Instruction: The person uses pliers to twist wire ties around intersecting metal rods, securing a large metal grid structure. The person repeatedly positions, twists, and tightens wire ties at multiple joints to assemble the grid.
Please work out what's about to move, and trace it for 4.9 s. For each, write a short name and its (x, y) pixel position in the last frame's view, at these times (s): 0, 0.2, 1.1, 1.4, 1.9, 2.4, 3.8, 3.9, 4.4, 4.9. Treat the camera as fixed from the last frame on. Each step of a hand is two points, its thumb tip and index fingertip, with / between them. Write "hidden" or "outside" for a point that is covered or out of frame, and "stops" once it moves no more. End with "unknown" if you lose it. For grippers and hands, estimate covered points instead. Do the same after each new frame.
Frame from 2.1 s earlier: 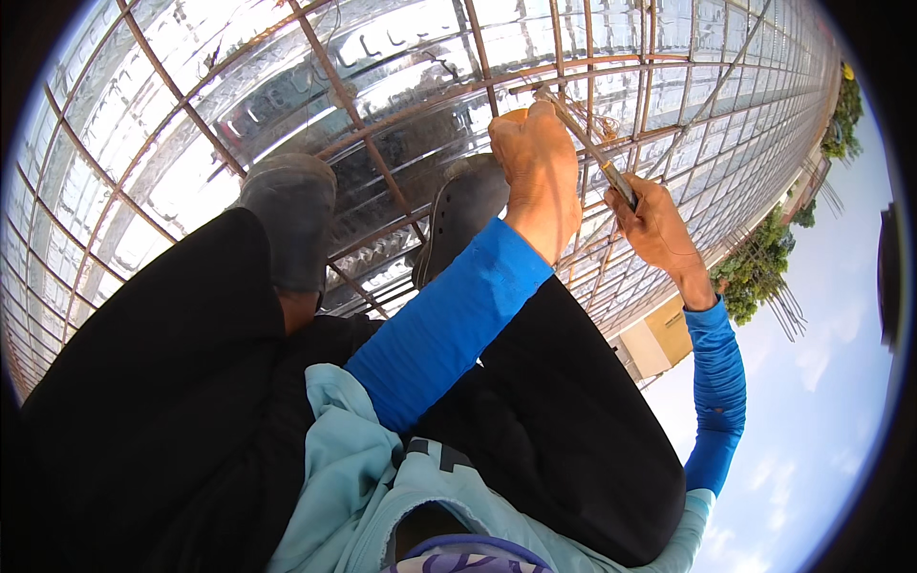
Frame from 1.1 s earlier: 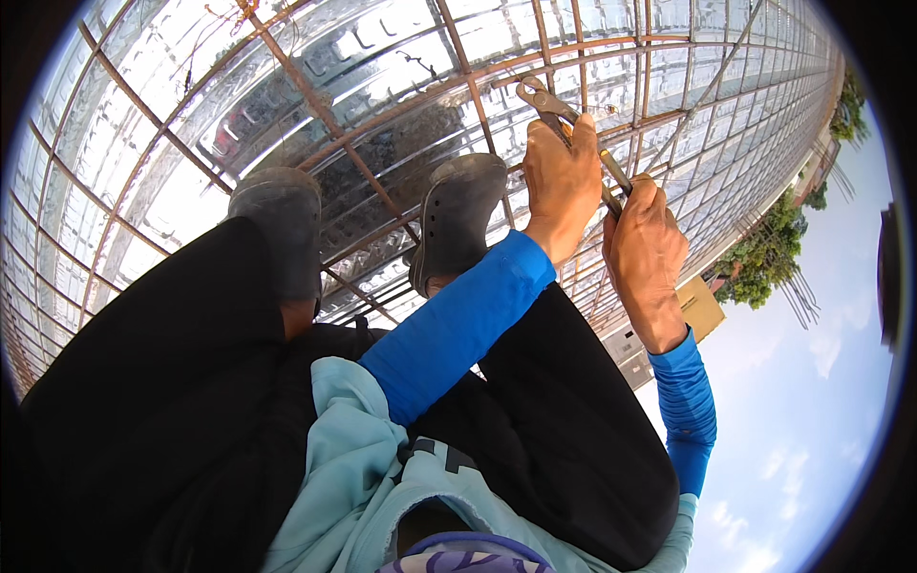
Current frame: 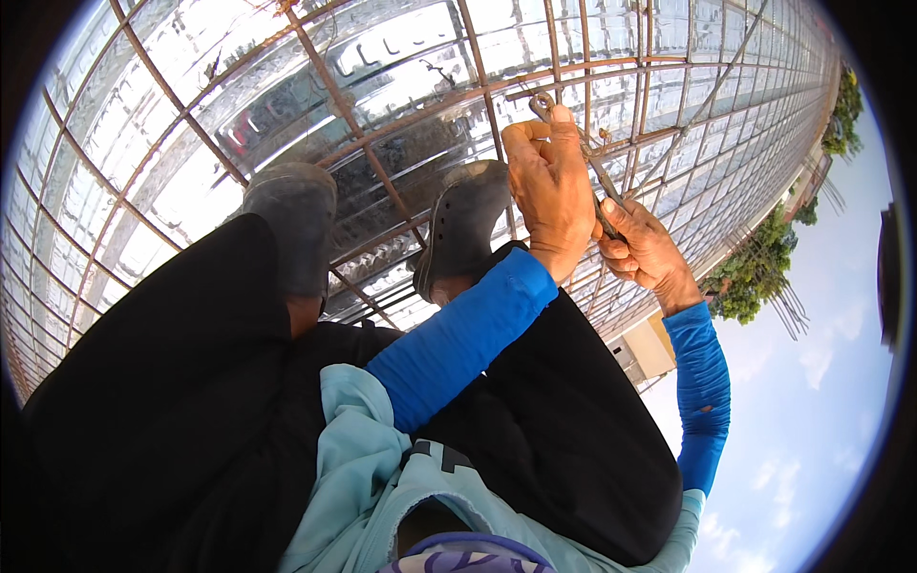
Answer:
long-handled metal tying pliers: (587, 160) (589, 161) (581, 166) (582, 169) (584, 160) (630, 197) (693, 175) (704, 168) (698, 159) (689, 167)
left hand: (560, 104)/(552, 136) (571, 103)/(543, 123) (506, 116)/(536, 142) (548, 117)/(545, 126) (557, 111)/(545, 134) (636, 191)/(601, 178) (624, 171)/(633, 167) (621, 175)/(633, 173) (628, 176)/(637, 184) (633, 172)/(623, 191)
right hand: (609, 194)/(600, 238) (611, 194)/(598, 236) (615, 197)/(601, 238) (617, 197)/(599, 244) (603, 203)/(621, 186) (640, 235)/(620, 257) (645, 199)/(651, 201) (654, 196)/(663, 198) (663, 207)/(677, 209) (666, 221)/(667, 214)

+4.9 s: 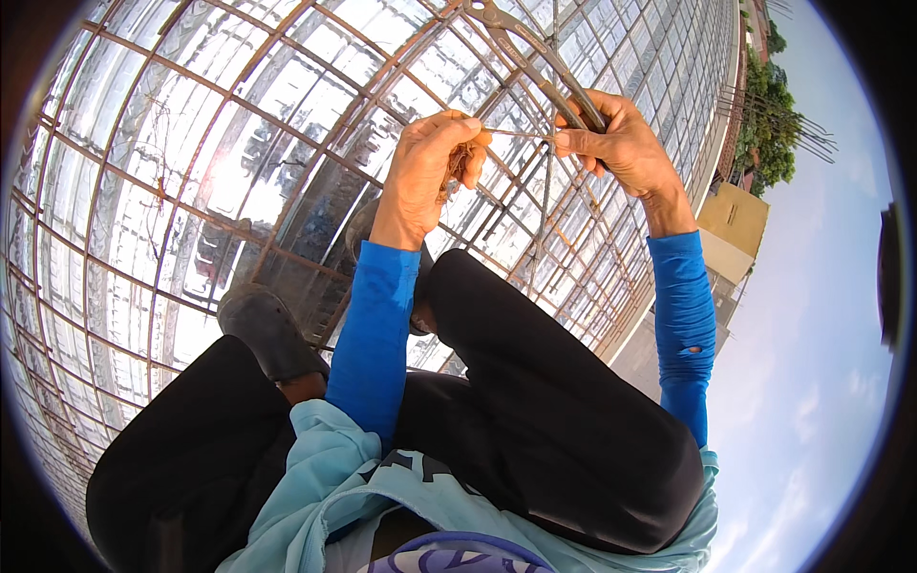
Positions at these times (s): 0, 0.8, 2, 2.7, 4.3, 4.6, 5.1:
long-handled metal tying pliers: (539, 67) (560, 98) (559, 141) (563, 109) (477, 69) (422, 70) (486, 47)
bunch of thin tie wire: (476, 149) (489, 156) (505, 169) (527, 169) (472, 123) (445, 126) (471, 132)
left hand: (475, 120)/(487, 142) (462, 114)/(474, 119) (483, 124)/(487, 122) (526, 142)/(529, 144) (468, 98)/(472, 106) (432, 94)/(438, 100) (438, 65)/(454, 78)
right hand: (555, 135)/(559, 127) (529, 170)/(539, 166) (533, 201)/(540, 203) (529, 171)/(541, 157) (490, 141)/(503, 121) (468, 120)/(479, 107) (474, 139)/(486, 122)

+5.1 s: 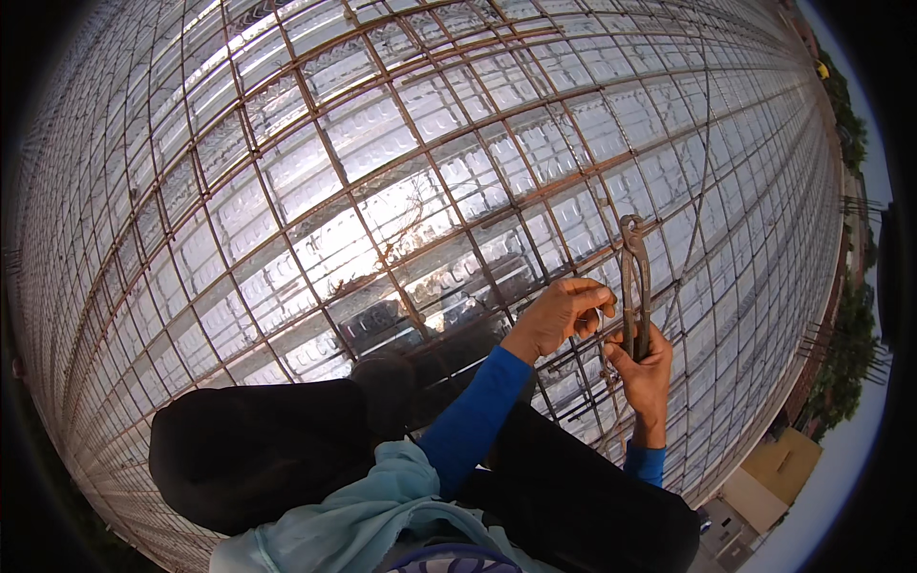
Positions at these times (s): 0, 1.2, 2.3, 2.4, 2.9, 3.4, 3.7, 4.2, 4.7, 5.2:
long-handled metal tying pliers: (636, 286) (667, 267) (663, 261) (664, 260) (679, 252) (684, 246) (668, 244) (657, 252) (687, 263) (703, 274)
bunch of thin tie wire: (605, 341) (621, 323) (615, 321) (614, 328) (621, 339) (638, 335) (634, 337) (630, 320) (658, 354) (653, 370)
left hand: (604, 288)/(609, 299) (608, 270)/(618, 284) (602, 280)/(607, 276) (598, 279)/(605, 275) (615, 280)/(613, 272) (626, 309)/(626, 296) (622, 298)/(616, 305) (626, 295)/(618, 328) (641, 328)/(639, 334) (632, 330)/(653, 314)
right hand: (605, 346)/(616, 338) (624, 319)/(638, 314) (615, 315)/(629, 310) (614, 317)/(628, 310) (621, 314)/(636, 307) (639, 305)/(652, 297) (631, 303)/(643, 296) (640, 324)/(652, 304) (652, 329)/(666, 317) (656, 339)/(668, 327)

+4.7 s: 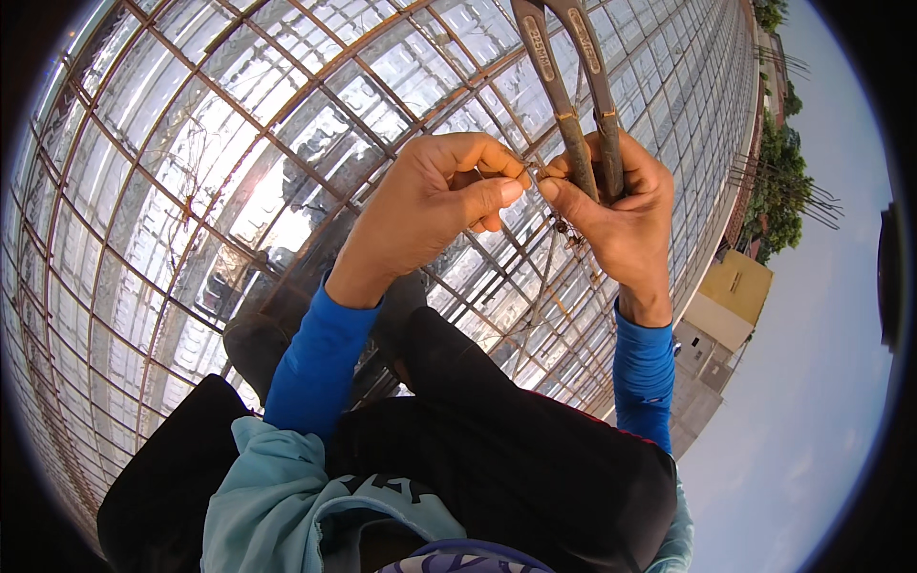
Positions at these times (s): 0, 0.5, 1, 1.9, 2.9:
long-handled metal tying pliers: (573, 79) (604, 91) (592, 98) (539, 106) (642, 113)
bunch of thin tie wire: (559, 218) (556, 244) (556, 238) (532, 187) (591, 193)
left hand: (521, 186)/(521, 193) (508, 190)/(533, 161) (500, 186)/(517, 174) (516, 204)/(521, 212) (547, 262)/(539, 265)
right hand: (540, 183)/(558, 161) (549, 197)/(564, 176) (542, 206)/(558, 175) (546, 181)/(564, 175) (597, 160)/(611, 158)

